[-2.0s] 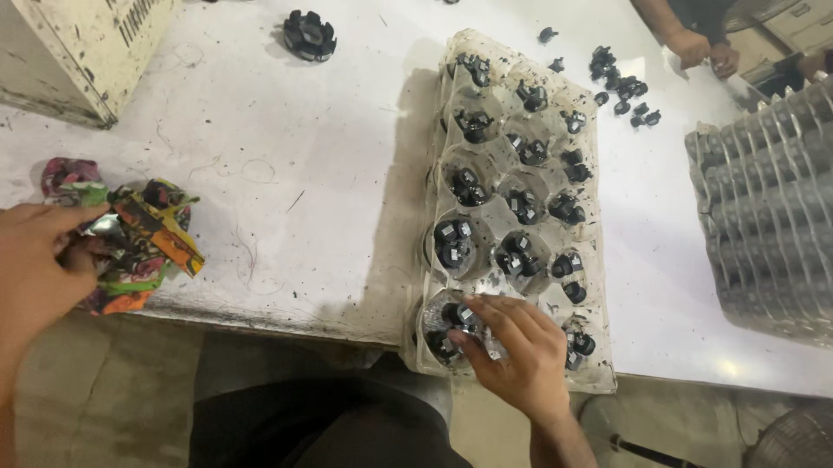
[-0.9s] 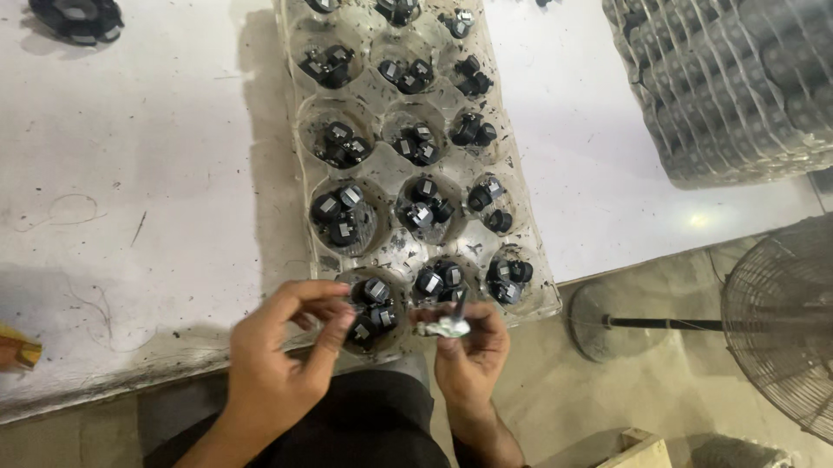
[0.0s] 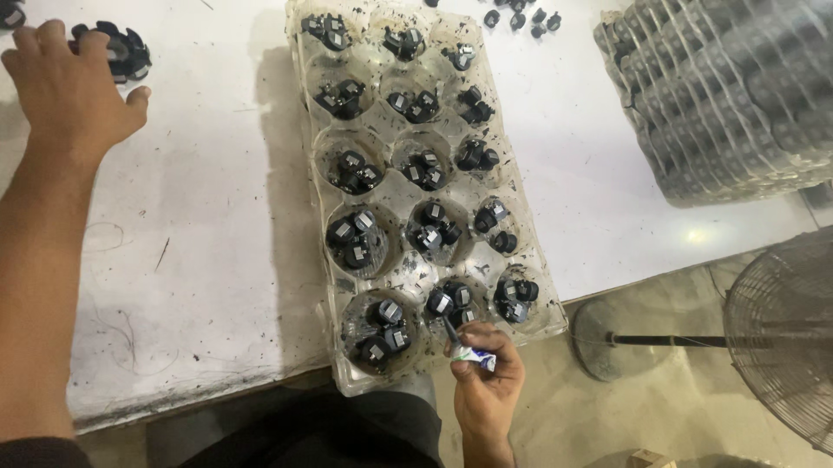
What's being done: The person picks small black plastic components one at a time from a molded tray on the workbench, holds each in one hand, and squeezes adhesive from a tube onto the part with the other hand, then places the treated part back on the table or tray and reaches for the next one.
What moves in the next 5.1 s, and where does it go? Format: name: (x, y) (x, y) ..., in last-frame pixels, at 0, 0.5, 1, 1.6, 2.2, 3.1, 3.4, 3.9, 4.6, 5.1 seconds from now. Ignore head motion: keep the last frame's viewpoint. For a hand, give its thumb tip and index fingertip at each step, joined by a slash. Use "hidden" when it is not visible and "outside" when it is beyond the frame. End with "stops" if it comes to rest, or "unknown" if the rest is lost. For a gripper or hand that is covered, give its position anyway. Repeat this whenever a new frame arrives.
blue and white adhesive tube: (472, 355) (441, 382) (401, 387) (403, 390) (406, 398) (418, 391) (413, 389) (409, 391) (435, 361) (460, 364)
black stator ring: (115, 55) (148, 90) (206, 326) (249, 384) (294, 358) (268, 350) (286, 349) (297, 347) outside outside
left hand: (147, 79)/(96, 29) (180, 88)/(132, 54) (213, 290)/(266, 262) (320, 374)/(358, 318) (332, 371)/(368, 320) (273, 311)/(332, 287) (283, 313)/(340, 292) (288, 311)/(342, 294) (4, 147)/outside (66, 142)/outside
right hand: (452, 363)/(469, 345) (423, 383)/(434, 370) (379, 389)/(394, 373) (394, 384)/(393, 375) (386, 394)/(396, 389) (401, 378)/(395, 382) (393, 377)/(391, 386) (395, 379)/(385, 390) (427, 366)/(416, 357) (449, 365)/(442, 354)

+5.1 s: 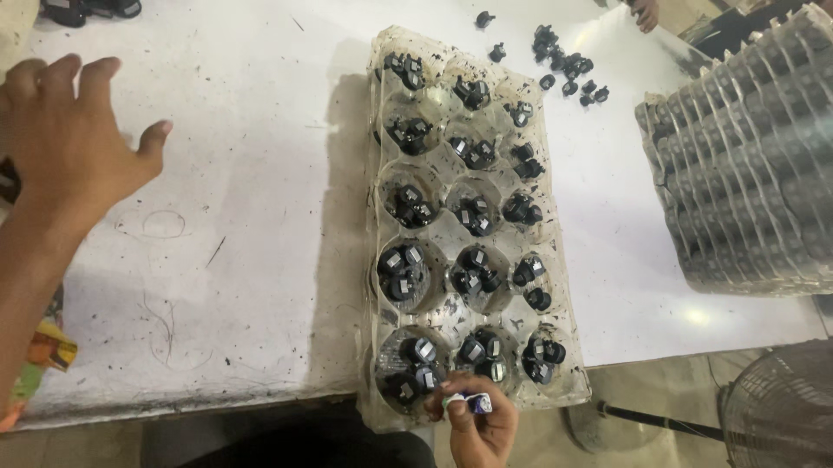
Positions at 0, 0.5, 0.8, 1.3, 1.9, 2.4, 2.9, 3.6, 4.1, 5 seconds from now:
blue and white adhesive tube: (466, 403) (471, 440) (460, 426) (426, 417) (409, 388) (415, 404) (413, 418) (437, 412) (421, 411) (434, 383)
black stator ring: hidden hidden outside (226, 270) (365, 373) (372, 378) (373, 365) (361, 357) (358, 354) (222, 244)
right hand: (457, 402)/(450, 389) (461, 442)/(466, 421) (443, 421)/(452, 407) (412, 412)/(412, 400) (394, 387)/(383, 382) (414, 407)/(393, 398) (414, 414)/(393, 409) (424, 400)/(410, 403) (419, 404)/(402, 409) (422, 385)/(415, 376)

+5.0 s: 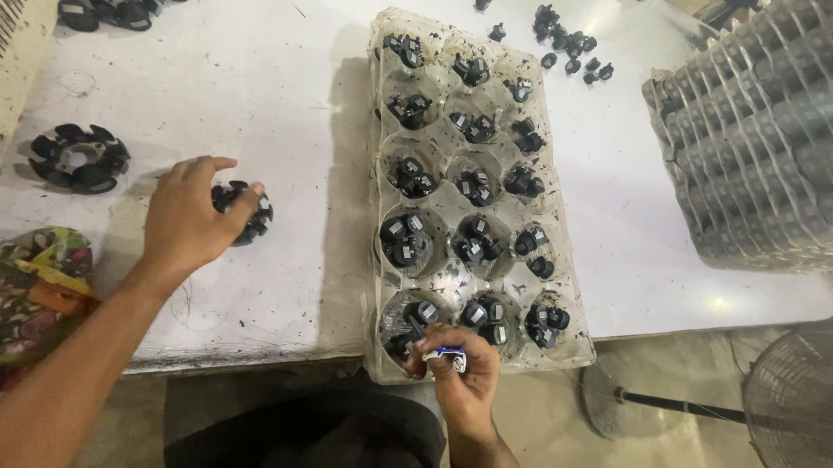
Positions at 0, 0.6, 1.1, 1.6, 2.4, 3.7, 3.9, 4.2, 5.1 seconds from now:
blue and white adhesive tube: (444, 355) (454, 364) (538, 345) (507, 369) (450, 327) (398, 348) (404, 353) (411, 338) (406, 335)
black stator ring: (241, 212) (155, 118) (61, 100) stops
black stator ring: hidden hidden hidden outside (354, 295) (334, 278) (346, 300) (350, 290) (343, 261)
left hand: (254, 196)/(233, 171) (209, 143)/(146, 80) unknown
right hand: (433, 356)/(426, 349) (442, 360)/(439, 351) (527, 342)/(524, 329) (496, 363)/(494, 352) (436, 323)/(442, 309) (383, 341)/(386, 331) (392, 348)/(382, 339) (403, 331)/(391, 331) (410, 329)/(392, 322)

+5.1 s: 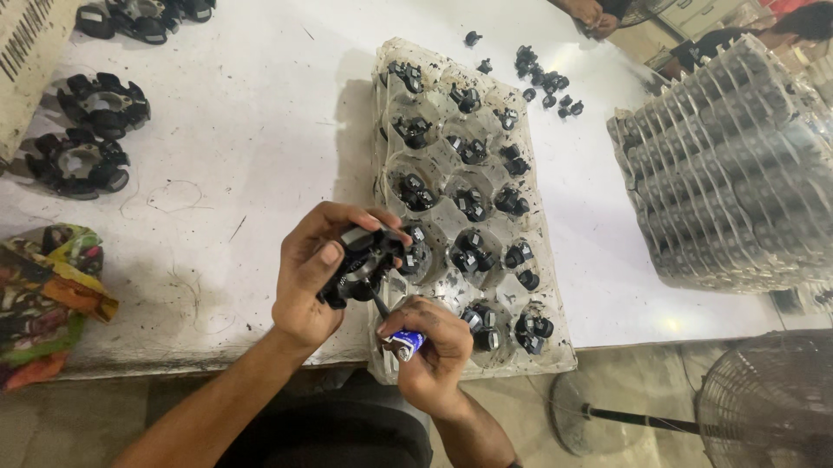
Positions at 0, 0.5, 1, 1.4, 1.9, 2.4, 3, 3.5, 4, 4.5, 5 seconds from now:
blue and white adhesive tube: (404, 342) (412, 306) (410, 311) (407, 322) (429, 297) (448, 312) (464, 319) (459, 347) (437, 370) (435, 369) (399, 354)
black stator ring: (361, 265) (341, 256) (346, 263) (347, 270) (305, 209) (218, 138) (183, 141) stops
black stator ring: (141, 16) (141, 16) (141, 16) (141, 16) (141, 16) (141, 16) (141, 16) (170, 26) (155, 21) (235, 25) (231, 209)
left hand: (330, 245)/(370, 225) (292, 228)/(350, 223) (300, 239)/(355, 235) (300, 243)/(359, 239) (260, 176)/(295, 178) (216, 110)/(198, 99) (206, 141)/(169, 72) (153, 42)/(132, 24) (147, 39)/(150, 9) (202, 62)/(224, 81) (222, 274)/(260, 215)
right hand: (407, 337)/(391, 329) (402, 302)/(397, 291) (409, 304)/(392, 304) (410, 317)/(389, 313) (419, 299)/(410, 291) (440, 325)/(433, 300) (450, 328)/(452, 308) (437, 353)/(451, 335) (416, 379)/(431, 360) (414, 372)/(424, 356) (391, 360)/(378, 345)

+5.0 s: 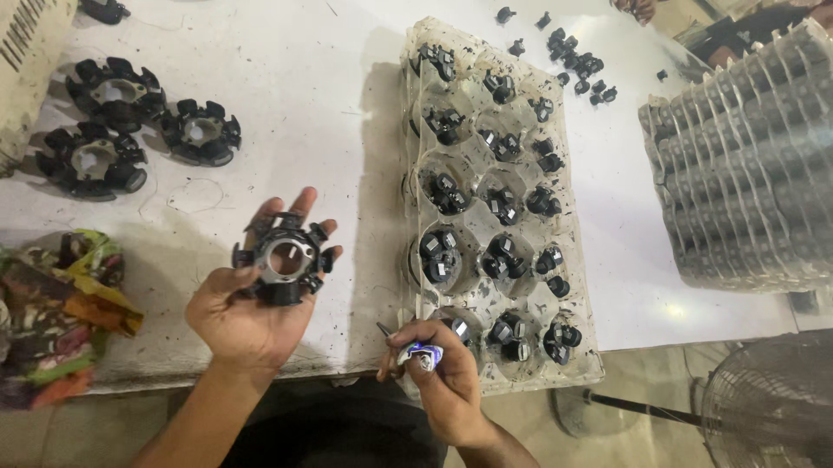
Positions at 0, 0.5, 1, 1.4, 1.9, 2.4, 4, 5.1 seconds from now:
blue and white adhesive tube: (420, 354) (426, 362) (415, 376) (420, 365) (434, 352) (431, 360) (451, 318) (459, 299)
black stator ring: (285, 257) (307, 275) (361, 304) (389, 313) (422, 290) (427, 289) (415, 260) hidden
left hand: (245, 274)/(282, 208) (258, 265)/(314, 223) (343, 308)/(378, 273) (371, 326)/(402, 296) (391, 279)/(428, 258) (389, 277)/(422, 258) (350, 209)/(405, 219) unknown
right hand: (412, 360)/(399, 343) (414, 370)/(410, 355) (392, 380)/(411, 360) (397, 361)/(413, 355) (412, 344)/(438, 341) (406, 351)/(431, 350) (445, 318)/(441, 318) (447, 303)/(444, 298)

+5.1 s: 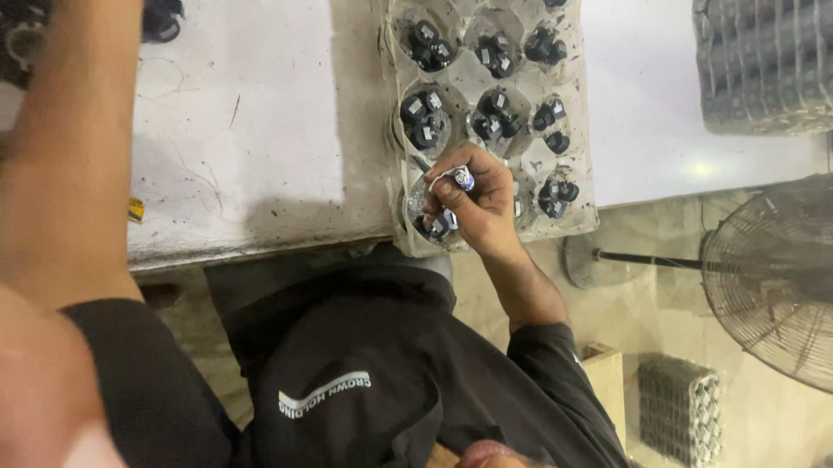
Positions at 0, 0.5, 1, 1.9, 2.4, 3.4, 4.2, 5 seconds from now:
blue and white adhesive tube: (453, 178) (460, 197) (471, 217) (427, 223) (434, 223) (436, 183) (442, 170) (459, 167)
black stator ring: hidden hidden hidden outside (358, 130) (410, 106) (391, 74) (395, 102)
right hand: (439, 184)/(437, 179) (445, 201)/(445, 196) (457, 221)/(455, 215) (422, 228)/(403, 217) (426, 225)/(409, 227) (429, 179)/(410, 179) (437, 167)/(420, 162) (453, 169)/(432, 166)

